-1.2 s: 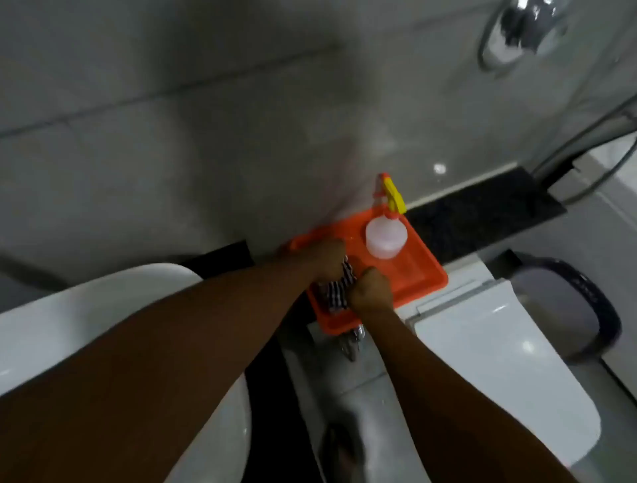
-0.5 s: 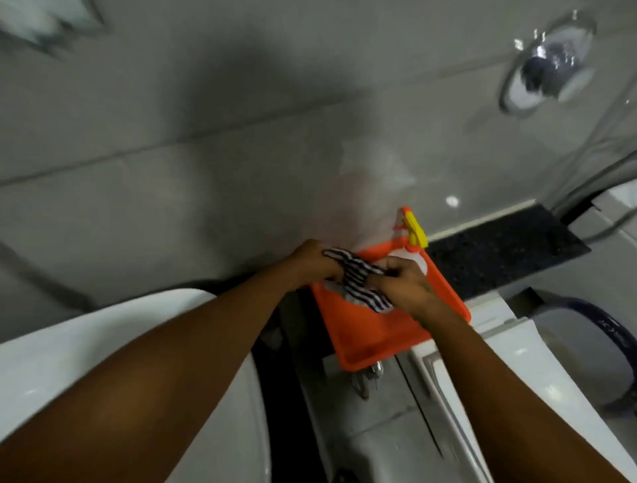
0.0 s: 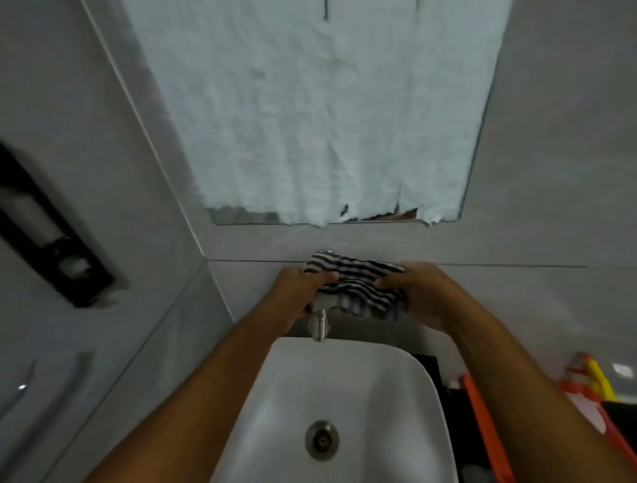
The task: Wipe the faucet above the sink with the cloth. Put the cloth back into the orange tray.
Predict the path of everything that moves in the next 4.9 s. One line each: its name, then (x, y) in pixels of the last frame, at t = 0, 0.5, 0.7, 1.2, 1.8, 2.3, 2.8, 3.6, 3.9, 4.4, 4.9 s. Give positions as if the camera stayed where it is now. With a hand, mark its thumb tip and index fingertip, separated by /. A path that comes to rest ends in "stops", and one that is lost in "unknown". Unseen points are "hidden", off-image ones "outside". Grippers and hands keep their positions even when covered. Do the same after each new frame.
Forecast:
black and white striped cloth: (355, 284) (327, 273) (335, 280) (333, 280) (321, 330) (318, 321) (309, 273) (331, 278) (322, 333) (329, 353) (513, 408)
left hand: (340, 277)/(333, 279) (324, 257)/(328, 269) (316, 267)/(341, 276) (319, 261)/(341, 272) (321, 323)/(312, 309) (310, 312)/(309, 307) (335, 270)/(332, 260) (332, 264)/(337, 279) (315, 325)/(334, 322) (317, 319)/(339, 326) (497, 376)/(497, 378)
right hand: (377, 289)/(374, 280) (356, 248)/(352, 240) (397, 268)/(389, 238) (385, 266)/(385, 235) (386, 264)/(385, 233) (386, 265)/(385, 235) (386, 265)/(384, 235) (386, 264)/(385, 236) (387, 265)/(384, 238) (330, 335)/(326, 335) (524, 422)/(518, 419)

